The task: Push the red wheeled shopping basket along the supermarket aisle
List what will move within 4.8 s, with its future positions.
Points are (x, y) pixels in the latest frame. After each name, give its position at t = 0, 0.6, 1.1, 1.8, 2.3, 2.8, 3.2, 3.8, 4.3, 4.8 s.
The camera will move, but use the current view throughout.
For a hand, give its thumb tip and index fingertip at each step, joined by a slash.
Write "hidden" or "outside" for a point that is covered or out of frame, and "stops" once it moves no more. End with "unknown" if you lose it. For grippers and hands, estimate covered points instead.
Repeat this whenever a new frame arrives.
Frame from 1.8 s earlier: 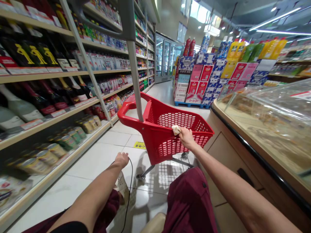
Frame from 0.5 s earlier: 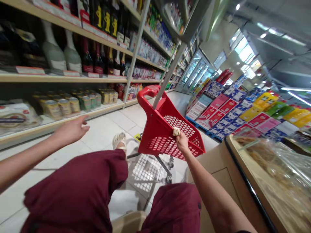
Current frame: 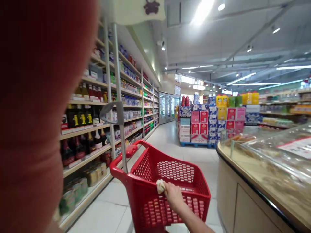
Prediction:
red wheeled shopping basket: (160, 184) (165, 185) (172, 178) (170, 176) (168, 174) (168, 173) (168, 175) (169, 175) (171, 175) (168, 178)
crumpled white cloth: (161, 186) (176, 193) (171, 178) (187, 185) (205, 183) (208, 184) (209, 185) (157, 169) (152, 167) (169, 176)
right hand: (166, 191)/(160, 186) (183, 204)/(177, 195) (173, 186)/(169, 175) (187, 187)/(186, 188) (207, 188)/(200, 183) (203, 186)/(196, 179) (209, 191)/(203, 183) (188, 186)/(185, 180) (188, 187)/(183, 181) (188, 187)/(182, 180)

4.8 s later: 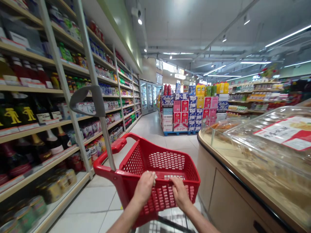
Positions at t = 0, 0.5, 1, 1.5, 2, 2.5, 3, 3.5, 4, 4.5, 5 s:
red wheeled shopping basket: (153, 178) (152, 177) (157, 173) (155, 173) (155, 174) (153, 173) (154, 175) (154, 176) (155, 178) (154, 177) (155, 175)
crumpled white cloth: (154, 177) (160, 178) (147, 178) (157, 178) (174, 176) (193, 178) (194, 178) (169, 178) (164, 176) (179, 179) (172, 180)
left hand: (147, 176)/(150, 171) (152, 177)/(156, 173) (144, 178)/(143, 174) (144, 175)/(141, 176) (142, 175)/(139, 177) stops
right hand: (175, 185)/(169, 178) (178, 184)/(173, 175) (148, 180)/(147, 172) (165, 179)/(161, 175) (181, 181)/(175, 176) (192, 181)/(185, 176) (191, 181)/(184, 176) (176, 181)/(169, 177) (172, 183)/(165, 177) (186, 177)/(180, 173) (178, 184)/(172, 177)

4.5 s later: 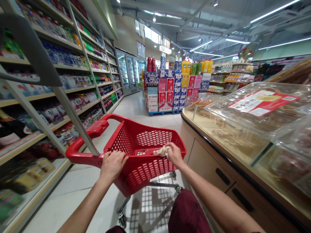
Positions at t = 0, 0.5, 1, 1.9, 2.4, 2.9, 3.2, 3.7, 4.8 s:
crumpled white cloth: (164, 151) (157, 153) (173, 149) (169, 152) (181, 148) (174, 147) (173, 147) (174, 147) (126, 153)
left hand: (128, 156)/(124, 158) (128, 154)/(124, 156) (126, 155)/(123, 155) (129, 154)/(127, 156) (129, 153)/(126, 156) (129, 153)/(126, 156) (130, 153)/(126, 156) (130, 154)/(127, 156) (114, 154)/(118, 148)
right hand: (169, 149)/(165, 147) (163, 156)/(157, 151) (171, 153)/(165, 148) (170, 150)/(168, 145) (177, 151)/(172, 146) (170, 150)/(165, 145) (169, 148)/(165, 146) (172, 150)/(167, 144) (136, 158)/(129, 149)

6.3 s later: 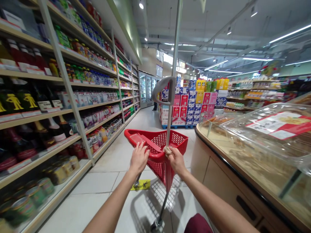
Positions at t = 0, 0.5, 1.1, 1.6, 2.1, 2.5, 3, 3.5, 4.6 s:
red wheeled shopping basket: (160, 150) (162, 153) (159, 154) (154, 153) (153, 152) (153, 153) (151, 152) (154, 152) (154, 153)
crumpled white cloth: (167, 151) (175, 149) (158, 145) (141, 146) (157, 145) (156, 145) (152, 144) (149, 144) (164, 147)
left hand: (149, 150)/(149, 147) (151, 145)/(148, 141) (151, 148)/(152, 143) (144, 145)/(145, 142) (155, 146)/(155, 145) (154, 146)/(155, 145) (159, 146)/(161, 145) (151, 145)/(153, 144) (157, 148)/(159, 145)
right hand: (169, 155)/(165, 150) (175, 152)/(169, 147) (160, 151)/(157, 143) (169, 148)/(168, 138) (168, 148)/(168, 138) (169, 149)/(169, 139) (167, 151)/(167, 139) (171, 150)/(172, 139) (172, 151)/(172, 140)

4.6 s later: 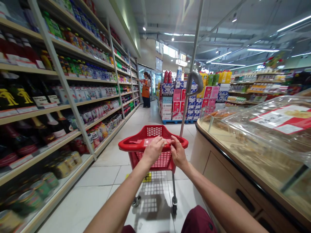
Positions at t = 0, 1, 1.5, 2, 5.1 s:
red wheeled shopping basket: (154, 148) (155, 149) (154, 152) (157, 152) (162, 162)
crumpled white cloth: (164, 142) (139, 145) (146, 148) (155, 153) (150, 171)
left hand: (157, 143)/(159, 140) (140, 141)/(142, 140) (144, 143)/(147, 144) (156, 153)/(159, 151) (153, 165)/(155, 162)
right hand: (172, 146)/(172, 135) (176, 142)/(176, 133) (177, 140)/(177, 132) (182, 133)/(179, 130) unknown

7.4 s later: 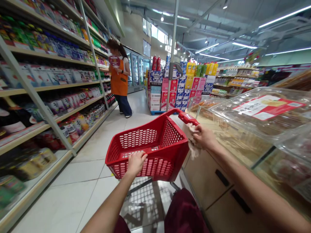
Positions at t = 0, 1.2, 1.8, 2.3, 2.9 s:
crumpled white cloth: (193, 140) hidden (179, 138) (184, 137) (169, 142)
left hand: (146, 154)/(146, 156) (148, 155)/(148, 155) (144, 156)/(146, 154) (140, 158)/(142, 154) (141, 156)/(143, 153)

